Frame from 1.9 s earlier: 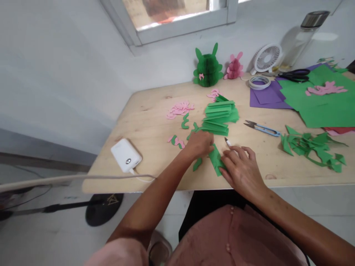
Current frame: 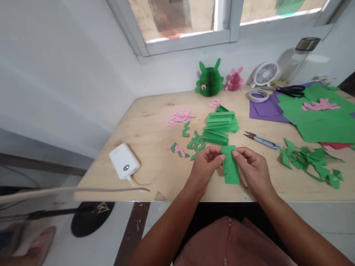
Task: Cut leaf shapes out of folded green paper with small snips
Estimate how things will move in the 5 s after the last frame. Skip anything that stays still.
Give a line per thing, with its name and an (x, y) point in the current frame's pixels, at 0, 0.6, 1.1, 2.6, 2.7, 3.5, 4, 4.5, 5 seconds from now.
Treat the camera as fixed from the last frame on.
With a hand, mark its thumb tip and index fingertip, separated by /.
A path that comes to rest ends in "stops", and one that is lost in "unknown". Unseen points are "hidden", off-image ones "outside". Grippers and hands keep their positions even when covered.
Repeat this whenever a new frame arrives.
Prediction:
folded green paper strip: (230, 165) (226, 165) (221, 169) (238, 169) (238, 168) (242, 168) stops
small blue-handled snips: (262, 140) (262, 140) (256, 136) (257, 180) (256, 179) (256, 176) stops
left hand: (227, 156)/(223, 154) (229, 156)/(225, 159) (223, 159)/(219, 161) (240, 157)/(235, 160) (240, 157)/(235, 159) (244, 156)/(239, 158) stops
right hand: (231, 152)/(229, 157) (244, 150)/(240, 151) (257, 138)/(259, 139) (253, 173)/(247, 183) (252, 173)/(249, 187) (255, 170)/(253, 187) stops

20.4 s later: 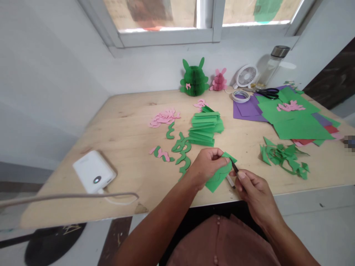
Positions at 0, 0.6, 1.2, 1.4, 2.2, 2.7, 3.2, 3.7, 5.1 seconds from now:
right hand: (238, 172)/(231, 178) (238, 173)/(231, 177) (237, 174)/(230, 177) (237, 174)/(231, 177) (237, 172)/(231, 176) (238, 173)/(231, 176) (237, 172)/(230, 175) (236, 172)/(230, 173) (244, 171)/(237, 173)

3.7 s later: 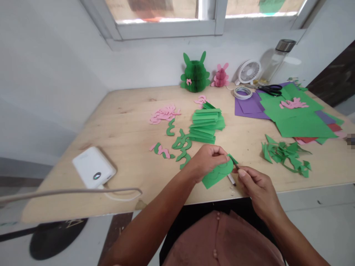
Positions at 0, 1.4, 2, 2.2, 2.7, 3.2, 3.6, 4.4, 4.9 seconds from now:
folded green paper strip: (218, 172) (219, 172) (221, 174) (224, 174) (226, 170) (222, 167) (222, 162) (216, 159) (210, 153)
small blue-handled snips: (239, 169) (246, 168) (245, 166) (242, 167) (242, 162) (245, 163) (251, 161) (245, 158) (241, 170)
left hand: (232, 159)/(229, 162) (230, 156)/(225, 160) (228, 156)/(223, 159) (227, 155)/(223, 159) (225, 163)/(224, 164) (219, 163)/(217, 164) (218, 163)/(214, 163) (230, 165)/(228, 164) (223, 158)/(221, 162)
right hand: (238, 170)/(231, 170) (246, 169)/(238, 171) (239, 170)/(235, 168) (230, 169)/(231, 171) (231, 166)/(231, 167) (233, 167)/(235, 171) (238, 163)/(242, 168) (232, 159)/(234, 165) (243, 171)/(234, 178)

